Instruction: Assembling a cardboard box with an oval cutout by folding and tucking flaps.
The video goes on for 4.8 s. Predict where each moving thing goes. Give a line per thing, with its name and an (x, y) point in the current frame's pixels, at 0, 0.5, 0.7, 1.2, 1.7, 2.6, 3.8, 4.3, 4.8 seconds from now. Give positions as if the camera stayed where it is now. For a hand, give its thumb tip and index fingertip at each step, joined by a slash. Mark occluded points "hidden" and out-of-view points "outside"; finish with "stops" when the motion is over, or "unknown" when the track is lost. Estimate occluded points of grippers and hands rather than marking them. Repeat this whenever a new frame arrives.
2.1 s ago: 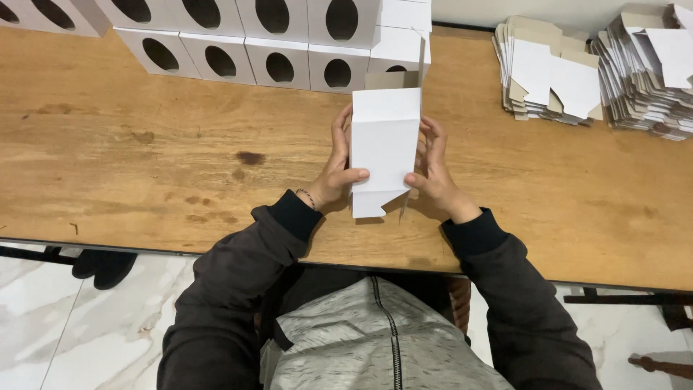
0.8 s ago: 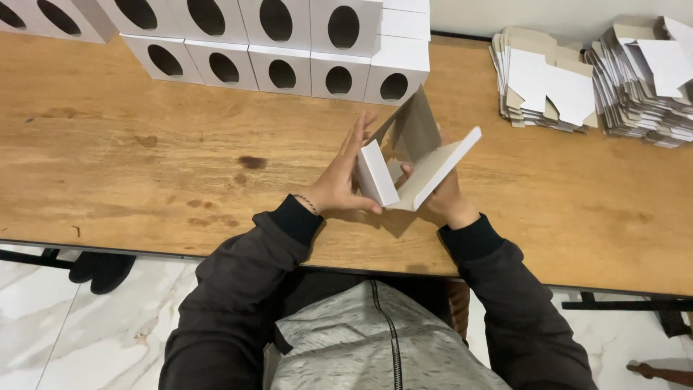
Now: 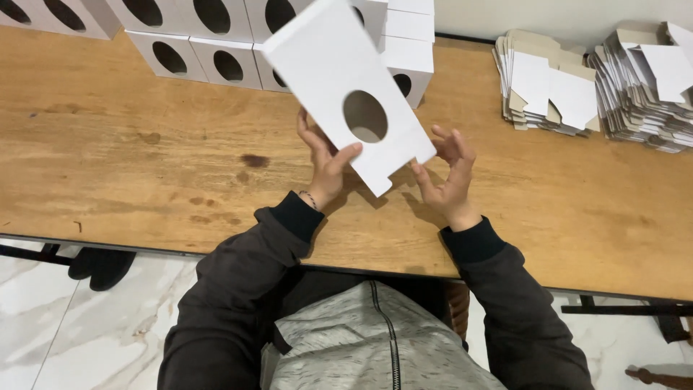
white cardboard box with oval cutout: (357, 108) (368, 112) (398, 117) (402, 116) (420, 136) (425, 150) (413, 181) (405, 183) (399, 181)
left hand: (358, 145)/(303, 107) (385, 165)/(366, 141) (374, 164)/(369, 137) (346, 123)/(279, 104) (384, 180)/(372, 140) (371, 174)/(369, 164) (398, 233)/(416, 178) (397, 218)/(400, 187) (391, 205)/(381, 190)
right hand: (413, 163)/(457, 127) (408, 164)/(418, 148) (450, 148)/(459, 144) (451, 148)/(452, 142) (444, 173)/(429, 165) (431, 186)/(437, 181) (409, 204)/(422, 173) (401, 204)/(418, 166) (398, 199)/(409, 170)

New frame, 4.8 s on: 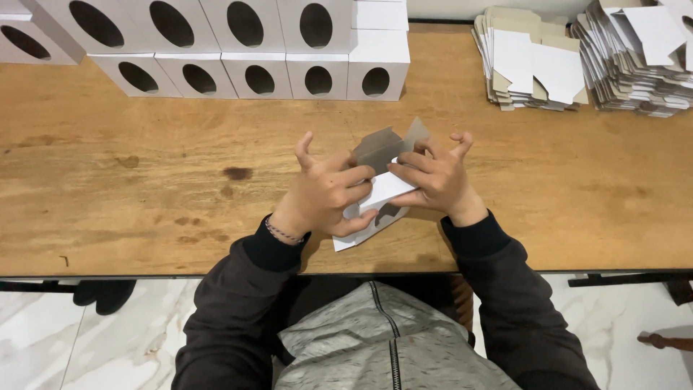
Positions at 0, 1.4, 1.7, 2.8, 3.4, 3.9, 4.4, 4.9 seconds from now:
white cardboard box with oval cutout: (381, 182) (385, 150) (378, 155) (381, 150) (380, 151) (378, 155) (389, 143) (400, 141)
left hand: (375, 208)/(363, 193) (363, 173)/(355, 166) (367, 184)/(354, 181) (374, 190)/(384, 192) (374, 177)/(365, 159) (382, 186)/(361, 177) (391, 181)/(386, 161) (372, 171)/(385, 158)
right hand: (382, 200)/(391, 168) (396, 174)/(426, 172) (385, 185)/(408, 175) (404, 187)/(405, 178) (404, 171)/(412, 180) (409, 174)/(406, 177) (393, 182)/(394, 177) (399, 179)/(397, 175)

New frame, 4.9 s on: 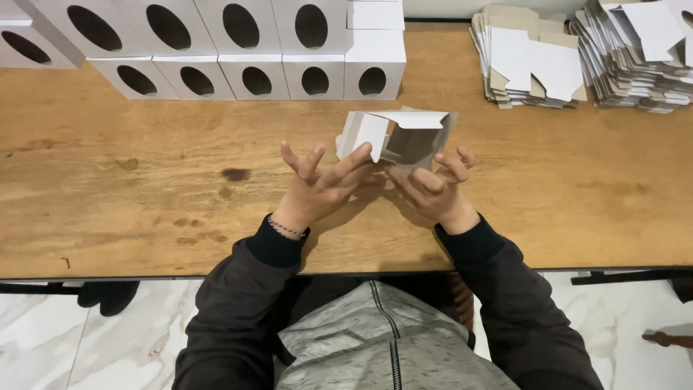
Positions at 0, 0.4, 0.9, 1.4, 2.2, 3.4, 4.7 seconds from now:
white cardboard box with oval cutout: (395, 140) (390, 149) (373, 153) (367, 150) (361, 146) (381, 119) (347, 142)
left hand: (367, 170)/(380, 158) (361, 176)/(377, 173) (361, 173)/(343, 169) (346, 165)/(329, 166) (326, 154)/(315, 154) (370, 187)/(367, 164) (359, 176)/(354, 175)
right hand: (395, 178)/(392, 174) (385, 186)/(388, 178) (382, 178)/(396, 173) (388, 171)/(404, 168) (389, 172)/(387, 166) (409, 165)/(404, 171) (376, 189)/(375, 186)

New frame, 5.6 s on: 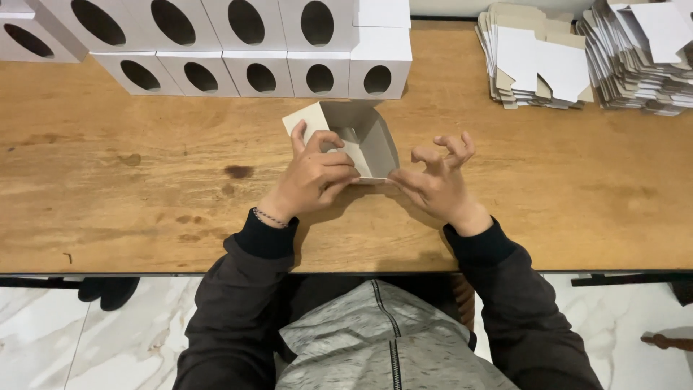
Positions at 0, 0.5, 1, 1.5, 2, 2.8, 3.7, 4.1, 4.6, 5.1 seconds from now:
white cardboard box with oval cutout: (352, 141) (340, 144) (350, 145) (363, 148) (373, 138) (380, 155) (380, 150) (369, 162) (388, 147) (403, 164)
left hand: (361, 177)/(352, 179) (371, 181)/(367, 185) (359, 173)/(350, 179) (354, 176)/(357, 176) (362, 185)/(362, 181) (368, 193)/(364, 193) (342, 158)/(331, 115) (333, 143)/(324, 127) (345, 149)/(341, 141) (366, 226)/(369, 206)
right hand: (387, 176)/(401, 177) (380, 188)/(392, 184) (389, 178)/(398, 177) (403, 167)/(407, 172) (387, 215)/(393, 200) (390, 187)/(394, 190) (429, 155)/(447, 120) (383, 219)/(377, 195) (411, 195)/(404, 196) (431, 188)/(424, 194)

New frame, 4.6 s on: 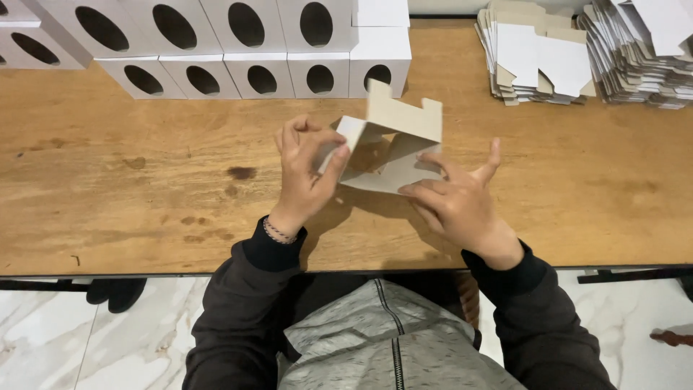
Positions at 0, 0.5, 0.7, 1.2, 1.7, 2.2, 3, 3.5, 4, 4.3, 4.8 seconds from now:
white cardboard box with oval cutout: (388, 146) (403, 163) (395, 165) (390, 160) (389, 158) (383, 176) (393, 178) (375, 171) (371, 175) (384, 173) (369, 173)
left hand: (345, 149)/(341, 142) (366, 225)/(370, 205) (351, 202)/(381, 191) (367, 199)/(367, 184) (374, 196)/(357, 193) (382, 211)/(366, 210) (384, 228)/(370, 225) (360, 205)/(352, 214) (382, 216)/(373, 217) (376, 210)/(375, 207) (372, 228)/(365, 221)
right hand: (411, 194)/(404, 195) (431, 187)/(424, 193) (431, 194)/(411, 206) (418, 186)/(397, 196) (422, 204)/(403, 192) (410, 205)/(414, 207) (389, 218)/(403, 229) (405, 197)/(424, 208) (391, 218)/(415, 232) (425, 213)/(421, 218) (410, 234)/(413, 238)

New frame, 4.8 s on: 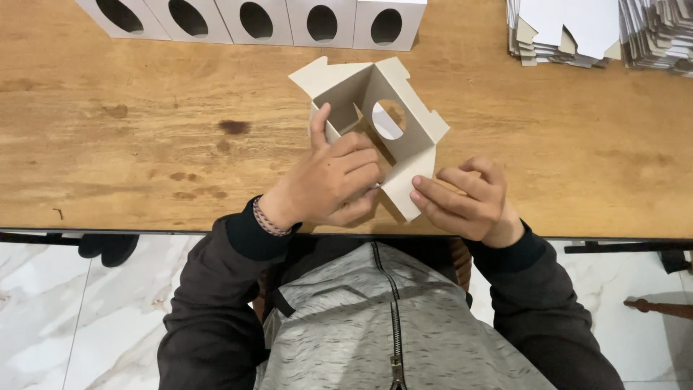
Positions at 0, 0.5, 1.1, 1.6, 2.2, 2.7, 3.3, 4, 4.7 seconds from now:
white cardboard box with oval cutout: (377, 128) (385, 129) (386, 130) (369, 119) (370, 127) (365, 153) (371, 150) (370, 111) (375, 127)
left hand: (377, 189)/(370, 181) (390, 186)/(377, 175) (363, 170)/(380, 148) (373, 158)/(373, 168) (378, 175)/(381, 176) (377, 194)/(373, 190) (367, 187)/(371, 185) (320, 104)/(342, 112) (338, 109)/(305, 81)
right hand: (418, 196)/(420, 201) (400, 194)/(398, 195) (408, 184)/(410, 187) (397, 179)/(397, 151) (393, 189)/(402, 176) (420, 189)/(416, 182) (408, 218)/(415, 161) (423, 145)/(430, 100) (415, 137)/(437, 95)

